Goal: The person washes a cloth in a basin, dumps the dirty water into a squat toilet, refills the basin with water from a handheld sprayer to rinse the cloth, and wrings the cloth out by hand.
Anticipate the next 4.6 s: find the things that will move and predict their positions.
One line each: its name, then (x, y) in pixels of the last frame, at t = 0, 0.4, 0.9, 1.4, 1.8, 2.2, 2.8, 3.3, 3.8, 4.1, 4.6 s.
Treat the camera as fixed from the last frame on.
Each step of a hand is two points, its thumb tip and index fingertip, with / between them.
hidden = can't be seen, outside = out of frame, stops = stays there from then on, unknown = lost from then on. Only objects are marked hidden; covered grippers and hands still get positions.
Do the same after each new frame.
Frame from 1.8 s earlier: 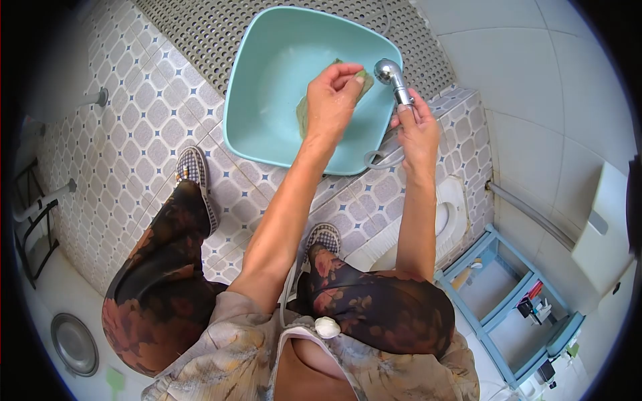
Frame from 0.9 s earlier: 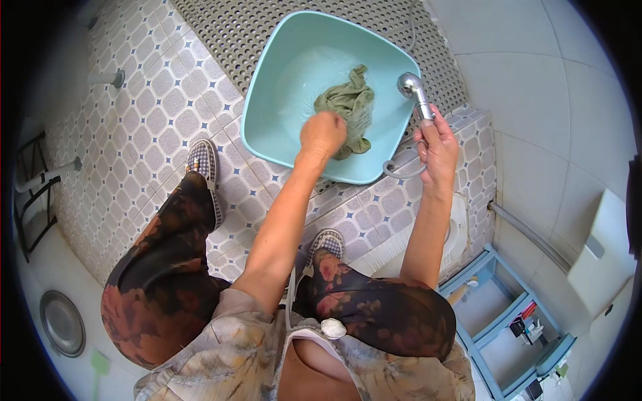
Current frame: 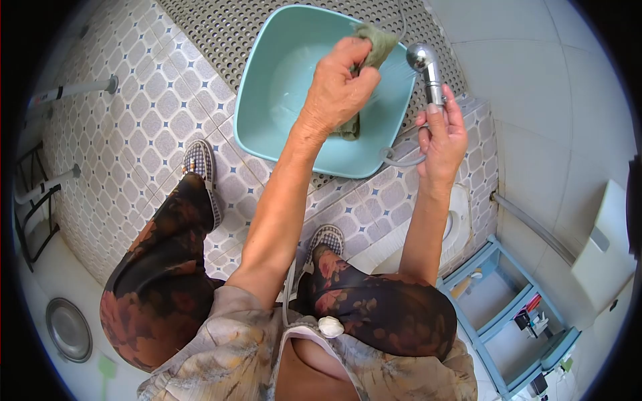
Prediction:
green cloth: (368, 53) (373, 37) (318, 86) (320, 93) (324, 97) (324, 98) (330, 104) (357, 108) (344, 110) (327, 98) (330, 103)
chrome handheld sprayer: (430, 77) (448, 80) (405, 86) (423, 78) (444, 110) (439, 99) (430, 81) (447, 90) (443, 82) (424, 80) (438, 78)
left hand: (370, 69)/(372, 61) (428, 87)/(424, 52) (363, 131)/(361, 120) (360, 137)/(358, 121) (360, 138)/(357, 124) (367, 134)/(360, 123) (379, 147)/(373, 135) (421, 118)/(416, 92) (337, 87)/(332, 65) (311, 104)/(292, 92) (308, 104)/(303, 111)
right hand: (431, 106)/(440, 88) (449, 110)/(455, 91) (410, 108)/(418, 94) (421, 102)/(430, 90) (446, 127)/(446, 118) (443, 121)/(442, 109) (431, 102)/(439, 89) (449, 114)/(455, 101) (445, 107)/(451, 93) (429, 103)/(434, 90) (437, 101)/(443, 89)

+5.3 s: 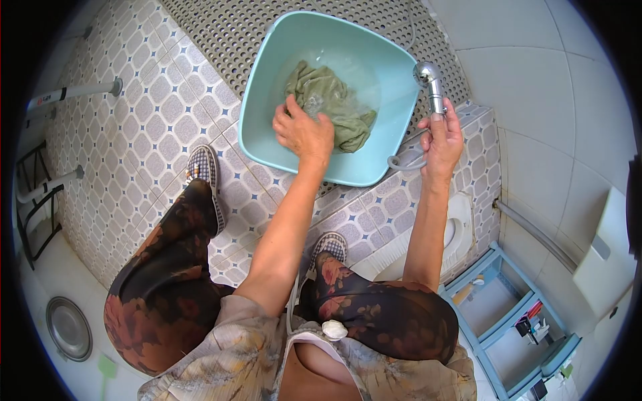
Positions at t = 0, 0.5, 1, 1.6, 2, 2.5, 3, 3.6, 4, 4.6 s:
green cloth: (332, 103) (318, 100) (318, 100) (318, 100) (318, 100) (318, 100) (318, 100) (354, 127) (401, 96) (328, 84)
chrome handheld sprayer: (434, 90) (411, 87) (437, 97) (441, 97) (441, 99) (441, 98) (440, 97) (446, 101) (449, 99) (441, 98)
left hand: (317, 115)/(287, 98) (346, 111)/(348, 111) (344, 121)/(344, 118) (342, 123)/(342, 118) (343, 122)/(342, 118) (342, 122)/(342, 119) (343, 124)/(340, 118) (355, 105)/(348, 110) (409, 73)/(401, 75) (346, 116)/(336, 75)
right hand: (435, 114)/(441, 101) (416, 114)/(423, 97) (439, 120)/(443, 107) stops

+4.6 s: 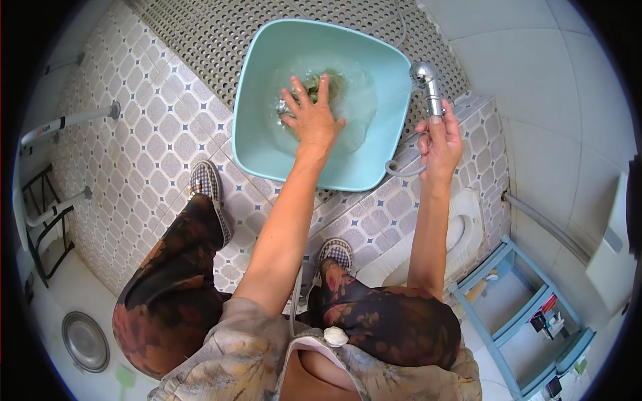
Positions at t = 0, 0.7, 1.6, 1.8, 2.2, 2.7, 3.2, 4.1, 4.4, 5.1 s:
green cloth: (317, 90) (346, 127) (367, 120) (361, 107) (361, 115) (336, 126) (274, 104) (237, 91) (293, 50) (541, 207)
turquoise plastic basin: (321, 104) (321, 104) (321, 104) (321, 104) (321, 104) (321, 104) (321, 106) (321, 99) (366, 111) (449, 189)
chrome handheld sprayer: (432, 92) (431, 93) (428, 97) (412, 95) (410, 96) (431, 118) (419, 142) (423, 142) (456, 188) (453, 254)
left hand: (339, 120)/(324, 80) (347, 105)/(350, 100) (370, 104)/(370, 98) (366, 95)/(364, 88) (366, 96)/(367, 95) (325, 101)/(345, 103) (272, 78)/(262, 69) (255, 65)/(249, 70) (342, 30)/(335, 41) (556, 218)/(544, 229)
right hand: (433, 117)/(438, 102) (434, 118)/(440, 104) (432, 126)/(436, 109) (419, 125)/(424, 105) (414, 126)/(422, 105) (430, 140)/(429, 127) (406, 156)/(410, 151) (404, 153)/(420, 151) (435, 197)/(436, 197) (439, 255)/(438, 251)

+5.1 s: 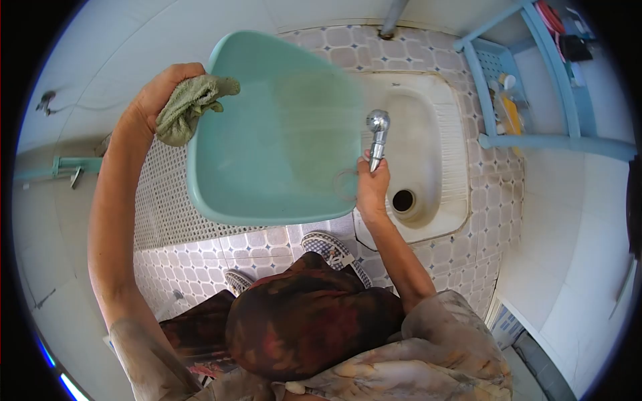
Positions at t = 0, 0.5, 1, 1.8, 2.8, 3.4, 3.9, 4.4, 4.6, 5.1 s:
green cloth: (191, 106) (303, 36) (438, 58) (188, 110) (203, 248) (193, 233) (216, 195) (218, 192) (203, 203) (209, 202)
turquoise plastic basin: (278, 133) (302, 122) (355, 134) (278, 112) (227, 193) (228, 192) (222, 195) stops
chrome handheld sprayer: (378, 139) (373, 151) (375, 136) (378, 109) (222, 145) (211, 154) (207, 171) (194, 175) (188, 176) (185, 167)
left hand: (208, 69)/(218, 86) outside/(340, 14) (477, 21)/(481, 46) (187, 82)/(198, 92) (188, 242)/(195, 238) (180, 232)/(183, 235) (227, 194)/(213, 197) (219, 187)/(217, 185) (199, 183)/(198, 179) (194, 210)/(195, 211)
right hand: (362, 159)/(365, 155) (357, 171)/(360, 166) (356, 163)/(357, 161) (359, 127)/(365, 125) (235, 158)/(240, 150) (223, 165)/(221, 148) (215, 182)/(219, 172) (203, 189)/(209, 182) (198, 190)/(204, 182) (196, 180)/(202, 176)

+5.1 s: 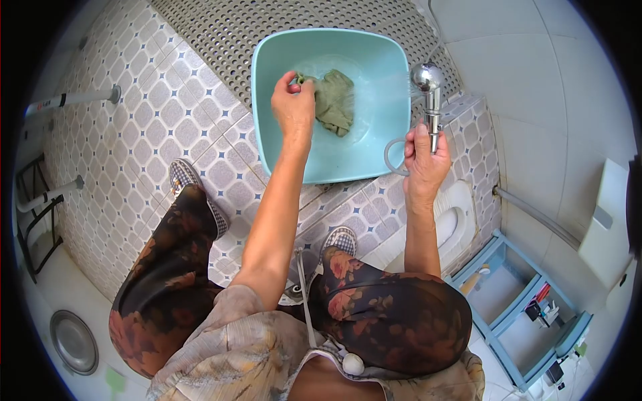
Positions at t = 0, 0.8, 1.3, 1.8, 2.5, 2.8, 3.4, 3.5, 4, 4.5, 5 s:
green cloth: (330, 100) (319, 78) (342, 96) (350, 101) (345, 91) (344, 106) (348, 108) (348, 108) (351, 111) (330, 91) (368, 102)
chrome handheld sprayer: (432, 101) (433, 102) (437, 103) (412, 105) (448, 107) (437, 106) (415, 104) (420, 104) (429, 108) stops
left hand: (311, 82)/(297, 76) (347, 84)/(337, 83) (339, 113)/(333, 103) (346, 109)/(339, 103) (391, 110)/(382, 108) (362, 153)/(352, 153) (355, 106)/(356, 113) (350, 104)/(351, 114) (346, 103)/(333, 106) (347, 92)/(355, 85) (380, 98)/(383, 91)
right hand: (421, 126)/(420, 126) (423, 125)/(419, 124) (429, 124)/(424, 126) (407, 127)/(404, 124) (440, 128)/(434, 122) (431, 128)/(425, 123) (411, 129)/(407, 128) (415, 129)/(410, 130) (424, 131)/(416, 129) stops

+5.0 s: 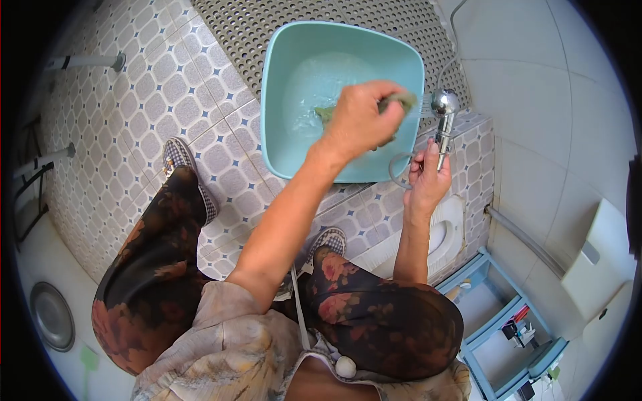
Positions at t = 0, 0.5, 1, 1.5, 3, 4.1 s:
green cloth: (386, 108) (336, 91) (336, 91) (333, 93) (408, 96) (337, 97)
chrome handheld sprayer: (445, 123) (440, 123) (426, 121) (418, 121) (469, 131) (441, 114)
left hand: (399, 107)/(402, 100) (352, 119)/(343, 83) (354, 120)/(348, 107) (348, 107)/(351, 106) (463, 124)/(455, 96) (338, 111)/(329, 96)
right hand: (434, 144)/(428, 144) (430, 145)/(423, 141) (416, 146)/(412, 142) (409, 150)/(403, 147) (456, 159)/(439, 158) (440, 145)/(418, 141)

